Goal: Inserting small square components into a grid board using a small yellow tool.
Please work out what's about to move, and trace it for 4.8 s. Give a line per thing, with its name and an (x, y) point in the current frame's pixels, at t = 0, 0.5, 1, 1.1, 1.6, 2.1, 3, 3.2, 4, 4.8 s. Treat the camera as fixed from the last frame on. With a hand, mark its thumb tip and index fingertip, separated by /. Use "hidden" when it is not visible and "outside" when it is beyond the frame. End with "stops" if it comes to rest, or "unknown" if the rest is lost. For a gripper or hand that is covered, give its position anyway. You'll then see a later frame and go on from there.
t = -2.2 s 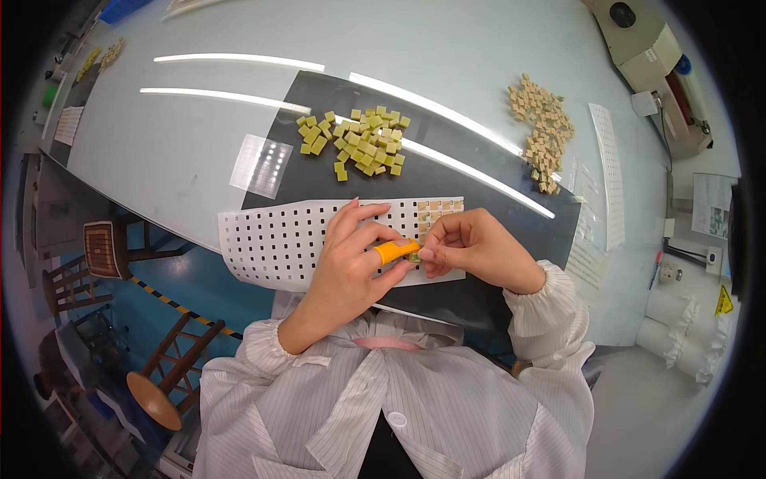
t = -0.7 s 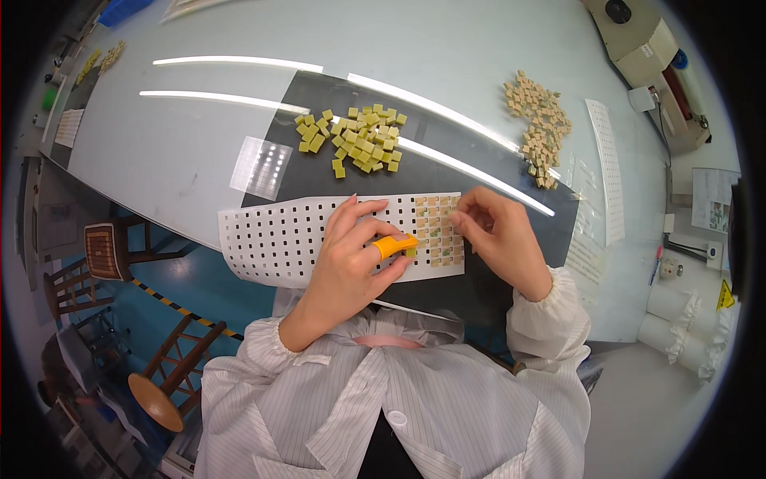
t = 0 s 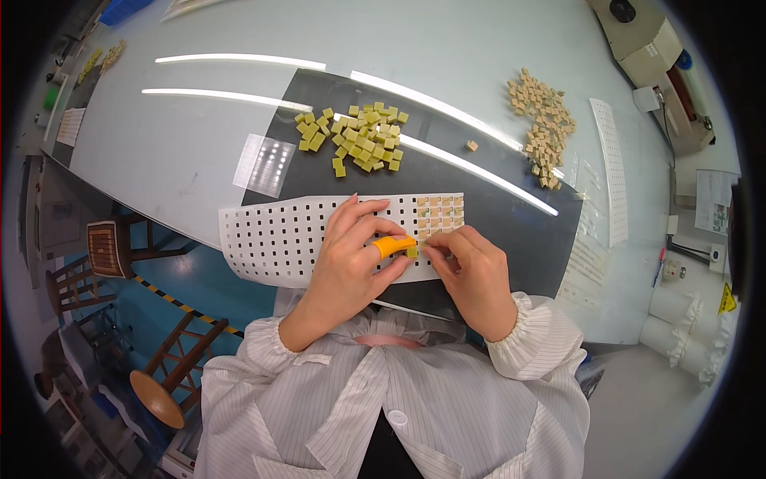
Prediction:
small tan square component: hidden hidden hidden hidden hidden hidden hidden hidden (424, 236) (417, 251)
right hand: (429, 252)/(436, 243) (430, 247)/(438, 244) (418, 246)/(424, 256) (419, 246)/(423, 256) (418, 246)/(422, 255) (416, 253)/(425, 245) (421, 246)/(426, 237) (433, 233)/(435, 223) (432, 241)/(437, 231) (419, 251)/(426, 260)

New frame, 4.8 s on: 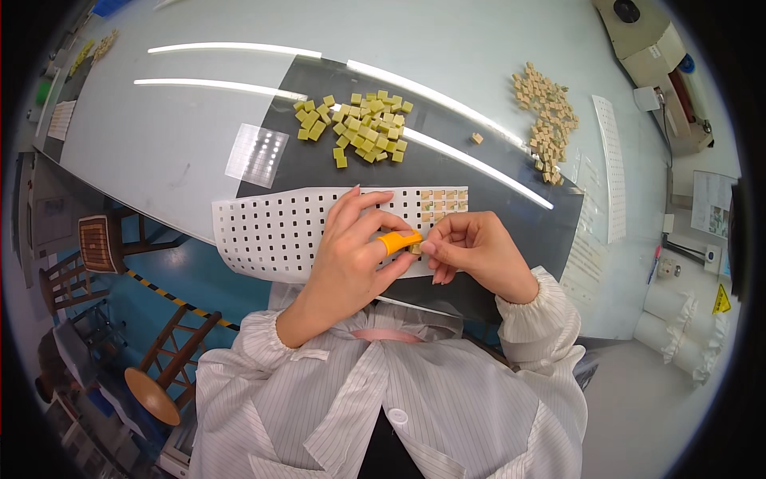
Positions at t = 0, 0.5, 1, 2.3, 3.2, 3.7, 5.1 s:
small tan square component: (420, 245) (421, 247) (420, 245) (506, 137) stops
small tan square component: hidden hidden hidden (425, 219) (420, 247) (419, 247) hidden
right hand: (422, 245)/(428, 254) (422, 246)/(429, 256) (419, 246)/(428, 254) (432, 224)/(439, 216) (421, 247)/(431, 255) (422, 247)/(430, 255) (443, 213)/(448, 206)

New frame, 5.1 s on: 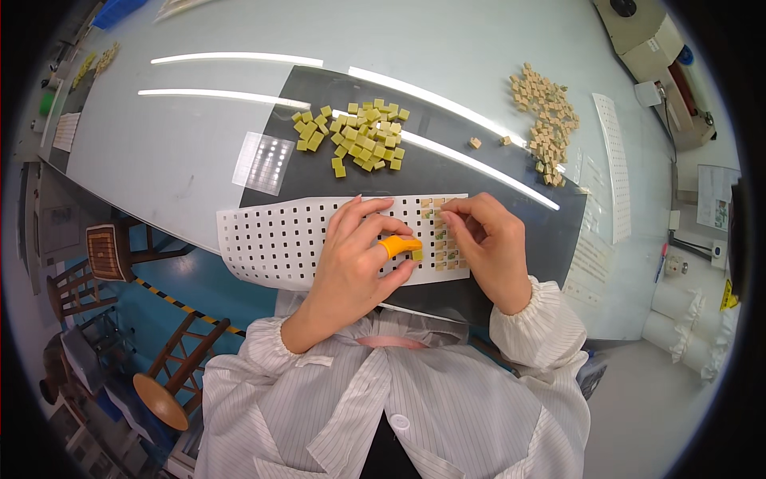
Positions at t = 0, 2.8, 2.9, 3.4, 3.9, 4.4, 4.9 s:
small tan square component: hidden hidden hidden (422, 216) (424, 219) (425, 223) (428, 230)
left hand: (405, 263)/(406, 249) (404, 261)/(406, 245) (403, 262)/(406, 246) (403, 251)/(402, 229) (402, 256)/(401, 233) stops
right hand: (444, 219)/(448, 211) (448, 218)/(456, 217) (461, 204)/(466, 201) (429, 226)/(432, 213) (431, 224)/(438, 218) (432, 230)/(438, 224) (434, 227)/(441, 228)

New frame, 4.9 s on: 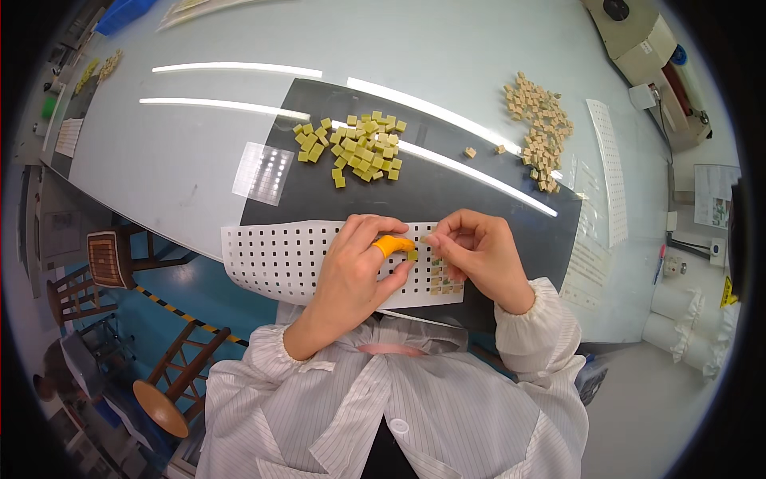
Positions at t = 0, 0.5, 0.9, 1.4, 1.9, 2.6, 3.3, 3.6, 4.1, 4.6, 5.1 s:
small tan square component: (426, 238) (418, 254) (417, 254) (416, 255) (447, 231) hidden hidden hidden hidden hidden hidden
small tan square component: hidden hidden hidden hidden hidden hidden (436, 228) (436, 229) (429, 256) (422, 264) (422, 265)
right hand: (432, 235)/(438, 236) (420, 253)/(425, 260) (420, 254)/(424, 259) (418, 253)/(423, 259) (440, 229)/(452, 240) (417, 264)/(418, 249) (442, 236)/(444, 224) (442, 231)/(448, 227) (429, 257)/(438, 263) (427, 263)/(433, 270) (426, 266)/(433, 272)

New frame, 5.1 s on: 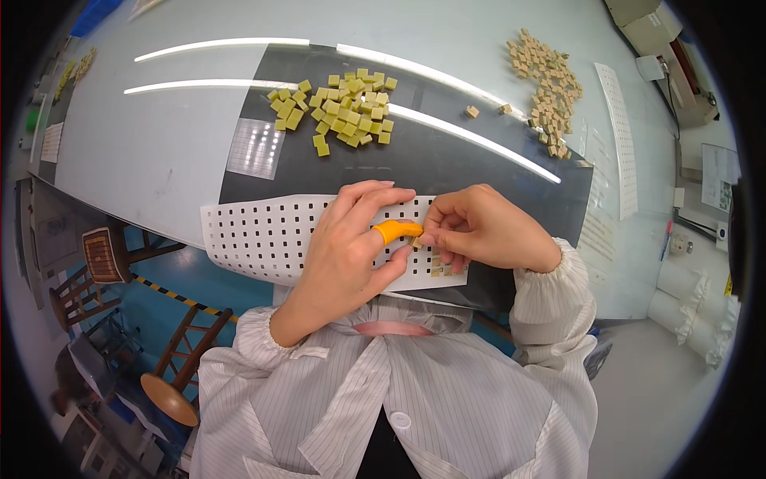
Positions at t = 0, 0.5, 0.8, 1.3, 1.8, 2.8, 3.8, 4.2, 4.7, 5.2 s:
yellow-green square block: (416, 241) (417, 242) (416, 242) (417, 242) (409, 207) (392, 137) hidden hidden (375, 153) (350, 157)
right hand: (425, 240)/(434, 245) (427, 239)/(432, 244) (424, 235)/(429, 244) (430, 239)/(436, 243) (410, 233)/(423, 243) (397, 148)/(401, 118) (389, 153)/(388, 133) (376, 165)/(378, 148) (380, 161)/(372, 144) (353, 166)/(350, 152)

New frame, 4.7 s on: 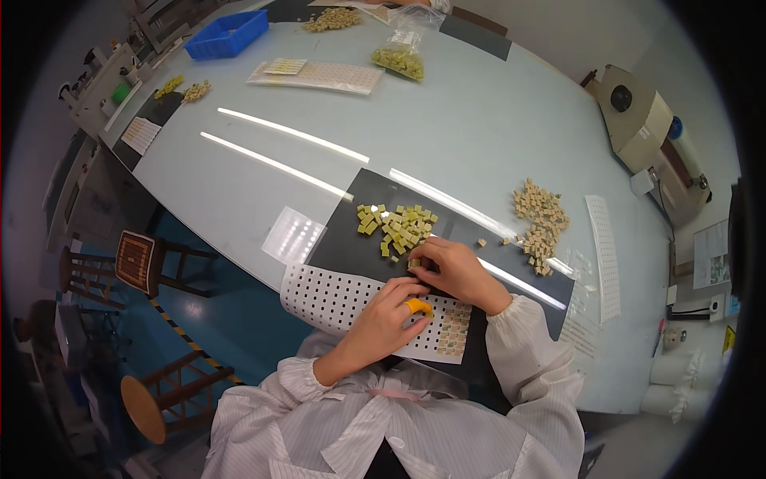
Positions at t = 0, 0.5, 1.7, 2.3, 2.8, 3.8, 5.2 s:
yellow-green square block: (414, 263) (397, 262) (422, 271) (436, 313) (436, 311) (436, 311) (415, 319)
left hand: (425, 322)/(425, 306) (428, 321)/(424, 309) (428, 325)/(427, 308) (406, 305)/(418, 285) (407, 306)/(420, 285) (420, 315)/(422, 297) (406, 326)/(404, 312)
right hand: (416, 269)/(413, 257) (398, 269)/(398, 259) (422, 278)/(426, 268) (436, 323)/(440, 311) (437, 319)/(439, 308) (443, 322)/(444, 304) (445, 320)/(447, 308)

